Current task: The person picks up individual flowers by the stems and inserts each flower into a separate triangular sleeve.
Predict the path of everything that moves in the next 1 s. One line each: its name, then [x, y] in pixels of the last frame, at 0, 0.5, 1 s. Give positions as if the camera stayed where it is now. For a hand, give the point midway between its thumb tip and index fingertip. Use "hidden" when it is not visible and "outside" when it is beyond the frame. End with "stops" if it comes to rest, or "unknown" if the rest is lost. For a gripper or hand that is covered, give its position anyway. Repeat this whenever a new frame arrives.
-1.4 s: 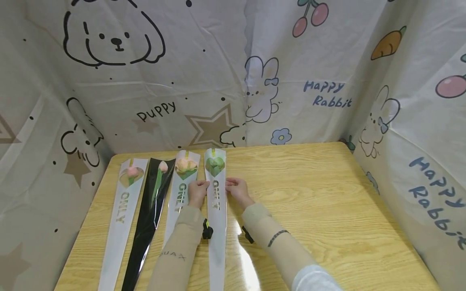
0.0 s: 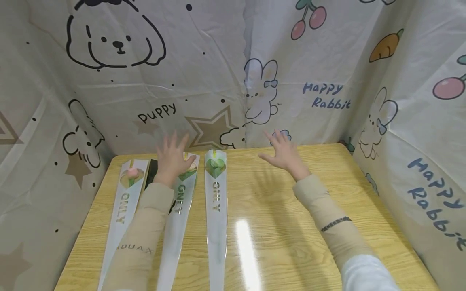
left hand: [189, 146] [199, 142] [204, 157]

